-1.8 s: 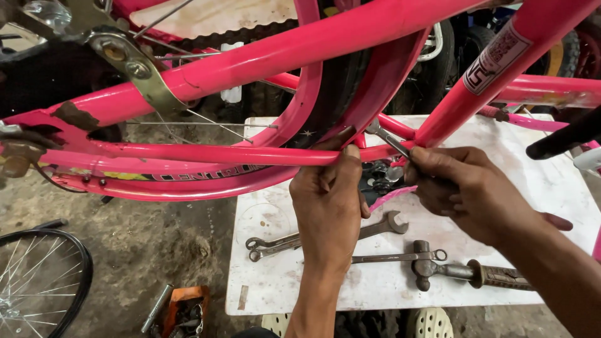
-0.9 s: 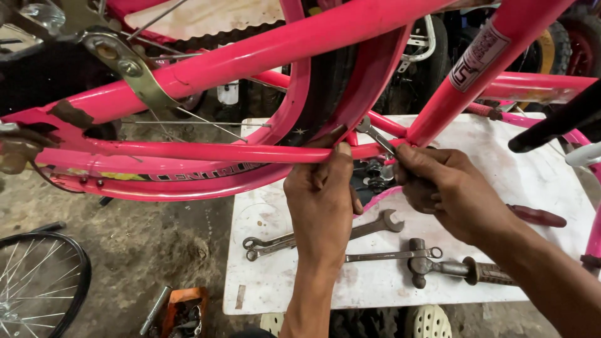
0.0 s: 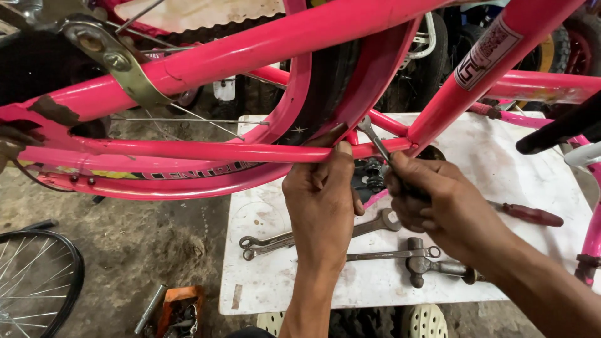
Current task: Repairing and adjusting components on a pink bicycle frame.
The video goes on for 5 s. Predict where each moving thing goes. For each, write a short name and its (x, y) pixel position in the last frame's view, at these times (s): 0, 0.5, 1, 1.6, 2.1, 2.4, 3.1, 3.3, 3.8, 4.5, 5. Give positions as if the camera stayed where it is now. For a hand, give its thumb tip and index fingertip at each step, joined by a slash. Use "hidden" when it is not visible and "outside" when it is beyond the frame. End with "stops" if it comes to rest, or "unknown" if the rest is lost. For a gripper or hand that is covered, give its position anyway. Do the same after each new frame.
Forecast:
small steel combination wrench: (386, 154) (379, 156) (390, 148) (386, 151) (376, 158) (389, 152) (388, 153) (365, 156) (399, 152) (397, 146) (405, 149)
left hand: (344, 145)/(353, 143) (343, 142)/(353, 140) (343, 146)/(354, 149) (342, 146)/(352, 146) (345, 142)/(353, 142) (342, 143)/(353, 144) (342, 147)/(352, 158) (337, 145)/(349, 153) (350, 146)/(354, 131) (356, 151)/(362, 141) (356, 151)/(362, 145)
right hand: (401, 154)/(395, 189) (396, 166)/(383, 194) (408, 147)/(402, 179) (404, 149)/(397, 182) (391, 167)/(376, 194) (408, 152)/(398, 184) (405, 153)/(395, 187) (382, 163)/(368, 196) (419, 152)/(407, 185) (416, 142)/(401, 169) (425, 151)/(415, 171)

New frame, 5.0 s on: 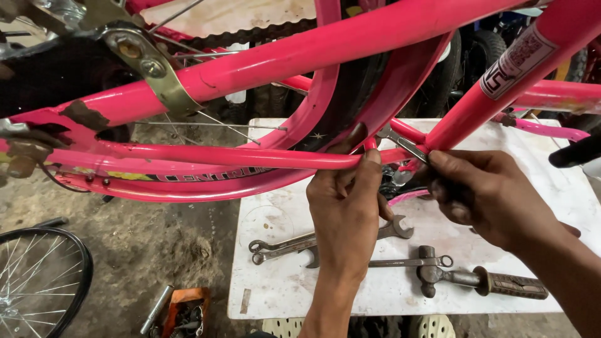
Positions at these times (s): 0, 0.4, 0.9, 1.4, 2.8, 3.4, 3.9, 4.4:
small steel combination wrench: (419, 153) (422, 151) (416, 158) (417, 156) (387, 180) (410, 156) (388, 174) (398, 171)
left hand: (374, 154)/(380, 148) (373, 155)/(379, 142) (374, 155)/(380, 146) (372, 155)/(375, 147) (349, 150)/(364, 166) (355, 149)/(367, 142) (356, 151)/(369, 163) (357, 150)/(369, 144)
right hand: (440, 155)/(429, 175) (443, 151)/(431, 175) (434, 160)/(425, 194) (433, 156)/(428, 193) (399, 199)/(384, 219) (430, 155)/(419, 181) (408, 189)/(390, 218) (417, 184)/(401, 211)

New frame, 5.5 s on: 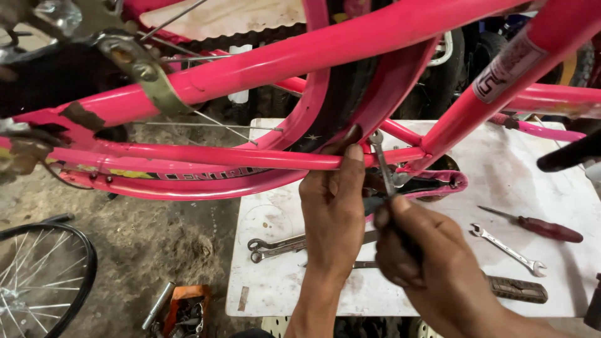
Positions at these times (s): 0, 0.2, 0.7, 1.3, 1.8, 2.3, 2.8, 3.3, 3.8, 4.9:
small steel combination wrench: (388, 180) (390, 188) (401, 170) (416, 151) (415, 158) (413, 156) (429, 149) (428, 150) (426, 152) (416, 160)
left hand: (354, 153)/(366, 162) (352, 150)/(367, 148) (350, 155)/(366, 147) (351, 152)/(365, 144) (349, 153)/(364, 145) (350, 152)/(364, 146) (349, 152)/(366, 154) (349, 151)/(364, 144) stops
right hand: (405, 200)/(385, 226) (407, 215)/(381, 233) (420, 170)/(406, 201) (437, 147)/(420, 173) (435, 157)/(436, 183) (436, 152)/(418, 175) (464, 152)/(446, 162) (466, 152)/(456, 170) (452, 157)/(444, 175) (439, 167)/(436, 193)

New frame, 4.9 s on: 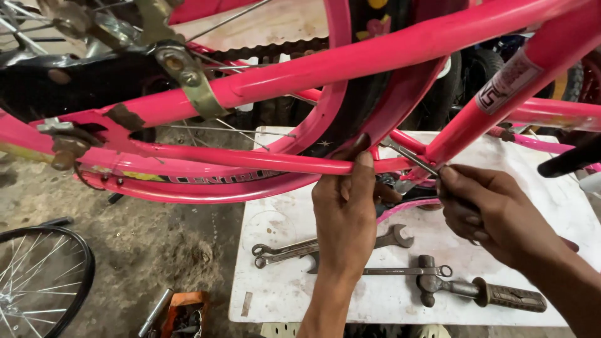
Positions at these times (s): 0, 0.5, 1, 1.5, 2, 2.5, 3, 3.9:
small steel combination wrench: (424, 165) (386, 193) (417, 175) (421, 168) (417, 173) (391, 187) (416, 180) (430, 170)
left hand: (366, 156)/(379, 151) (360, 156)/(373, 160) (359, 157)/(374, 151) (362, 159)/(375, 148) (362, 158)/(376, 157) (361, 157)/(373, 171) (372, 156)/(384, 154) (372, 150)/(380, 172)
right hand: (447, 172)/(444, 197) (398, 220)/(394, 248) (443, 194)/(424, 210) (446, 175)/(430, 195) (442, 185)/(433, 205) (411, 220)/(389, 239) (440, 200)/(414, 209) (454, 182)/(437, 195)

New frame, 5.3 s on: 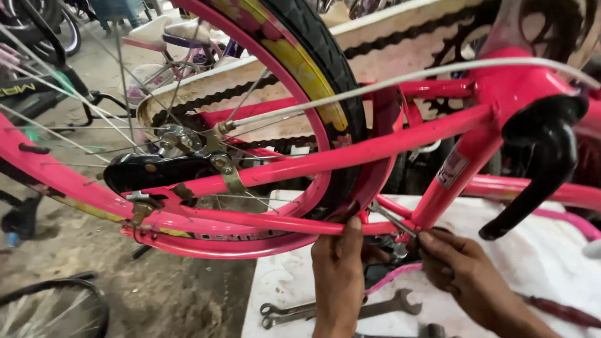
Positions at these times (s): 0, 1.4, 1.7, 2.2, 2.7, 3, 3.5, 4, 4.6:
small steel combination wrench: (406, 229) (405, 236) (403, 230) (408, 220) (398, 239) (406, 228) (408, 222) (404, 228) (403, 228)
right hand: (427, 237)/(420, 248) (426, 250)/(417, 266) (425, 237)/(416, 260) (430, 227)/(437, 248) (416, 249)/(408, 274) (426, 234)/(422, 251) (431, 226)/(425, 243) (427, 236)/(422, 251) (426, 232)/(423, 253)

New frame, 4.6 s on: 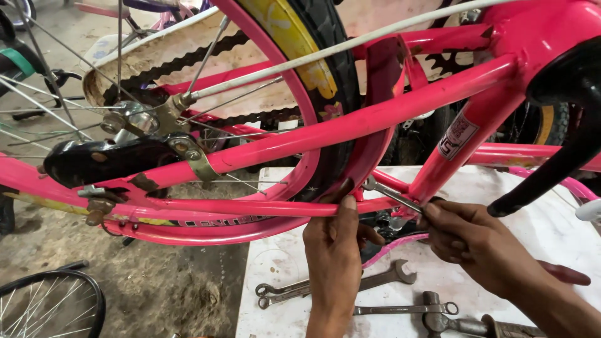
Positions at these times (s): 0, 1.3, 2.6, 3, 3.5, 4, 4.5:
small steel combination wrench: (408, 203) (418, 213) (417, 196) (402, 182) (391, 197) (394, 202) (403, 200)
left hand: (350, 198)/(364, 202) (359, 199)/(373, 202) (370, 199)/(372, 185) (355, 197)/(364, 190) (340, 201)/(351, 204) (347, 204)/(356, 209) (360, 201)/(371, 201)
right hand: (433, 206)/(430, 228) (414, 226)/(401, 194) (421, 215)/(407, 191) (427, 211)/(395, 180) (401, 216)/(387, 187) (405, 223)/(394, 190) (405, 215)/(393, 182)

